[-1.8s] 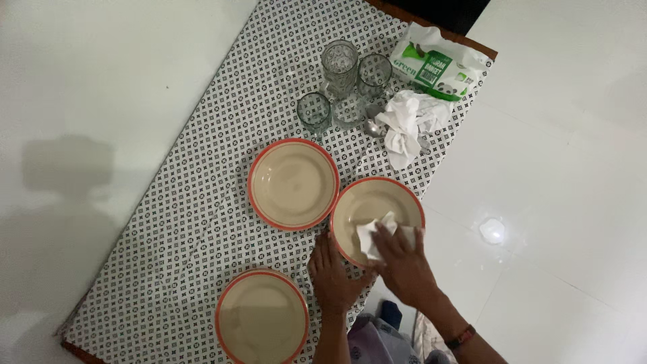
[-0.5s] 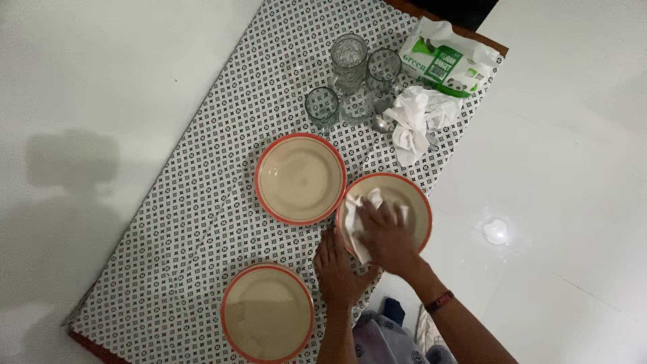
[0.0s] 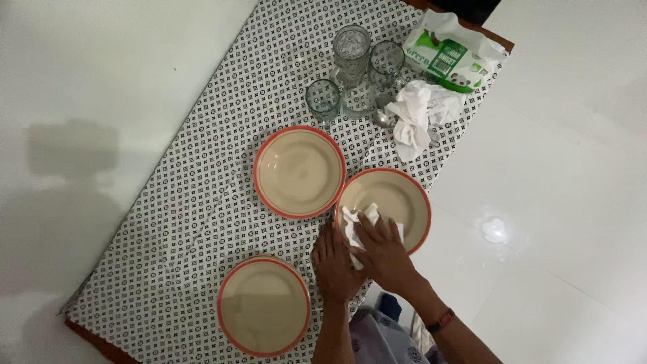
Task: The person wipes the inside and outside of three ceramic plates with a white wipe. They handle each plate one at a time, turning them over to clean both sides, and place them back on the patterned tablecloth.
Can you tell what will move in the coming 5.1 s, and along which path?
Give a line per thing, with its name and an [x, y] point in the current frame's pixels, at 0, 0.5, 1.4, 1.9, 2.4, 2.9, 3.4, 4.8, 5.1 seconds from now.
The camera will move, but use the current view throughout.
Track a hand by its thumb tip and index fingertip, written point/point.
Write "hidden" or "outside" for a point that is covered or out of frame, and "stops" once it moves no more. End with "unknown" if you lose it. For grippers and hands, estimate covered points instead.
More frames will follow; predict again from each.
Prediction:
white wipe: [368, 230] [382, 218] [372, 225] [386, 219] [391, 211] [365, 215] [384, 220] [362, 199] [381, 188]
right hand: [357, 249]/[360, 222] [369, 237]/[380, 210] [358, 251]/[364, 223] [372, 246]/[382, 216] [375, 227]/[390, 201] [352, 234]/[359, 203] [370, 244]/[383, 216] [349, 221]/[357, 191] [367, 206]/[381, 177]

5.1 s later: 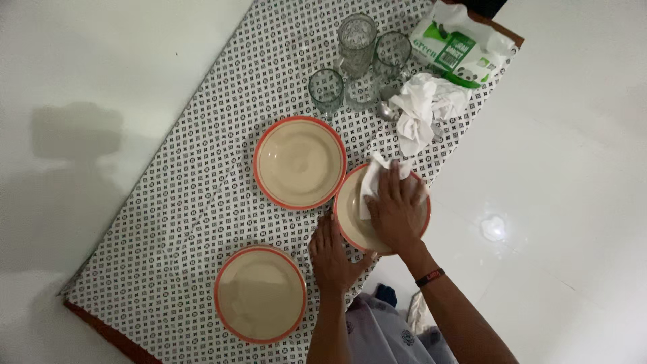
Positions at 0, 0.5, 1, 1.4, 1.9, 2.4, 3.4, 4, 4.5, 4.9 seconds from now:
white wipe: [381, 181] [354, 223] [349, 220] [358, 235] [380, 235] [394, 188] [374, 184] [390, 212] [371, 206] [390, 229]
left hand: [374, 250]/[331, 215] [372, 251]/[329, 214] [363, 242]/[328, 214] [358, 250]/[331, 211] [377, 251]/[332, 214] stops
right hand: [366, 199]/[382, 170] [348, 242]/[344, 213] [339, 240]/[341, 208] [352, 254]/[350, 229] [373, 255]/[375, 228] [378, 204]/[395, 176] [361, 201]/[365, 173] [389, 237]/[379, 209] [370, 229]/[358, 201] [389, 258]/[376, 229]

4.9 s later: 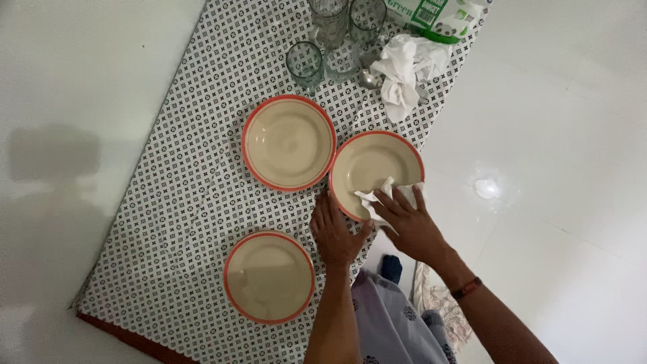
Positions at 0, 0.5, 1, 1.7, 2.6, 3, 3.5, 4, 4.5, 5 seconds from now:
beige ceramic plate with orange rim: [377, 177] [378, 179] [386, 188] [403, 212] [471, 227] [448, 223] [438, 216] [445, 217] [452, 209] [434, 148]
white wipe: [385, 200] [388, 201] [417, 210] [499, 178] [533, 230] [528, 120] [530, 177] [510, 143] [610, 128] [519, 216]
left hand: [373, 219]/[328, 192] [371, 224]/[327, 195] [347, 207]/[334, 192] [348, 233]/[355, 208] [434, 247]/[444, 248] [415, 242]/[415, 260] [404, 225]/[416, 236] [412, 206]/[412, 230] [384, 237]/[409, 239] [354, 182]/[374, 146]
right hand: [387, 228]/[372, 201] [400, 218]/[378, 200] [417, 218]/[410, 207] [506, 197]/[485, 176] [488, 277]/[502, 220] [502, 172]/[519, 113] [509, 222]/[541, 132] [470, 204]/[491, 150] [618, 179]/[601, 90] [468, 257]/[508, 207]

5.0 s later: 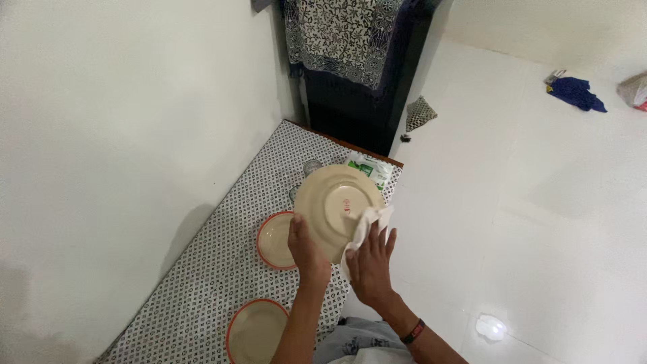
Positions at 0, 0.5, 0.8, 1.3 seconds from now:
beige ceramic plate with orange rim: [340, 212] [352, 233] stops
white wipe: [366, 230] [333, 206] [352, 192] [362, 192]
left hand: [297, 216]/[309, 208] [319, 224]/[332, 231] [324, 228]/[331, 245] [325, 232]/[330, 249]
right hand: [351, 252]/[361, 226] [332, 231]/[328, 200] [353, 220]/[342, 190] [365, 214]/[358, 190]

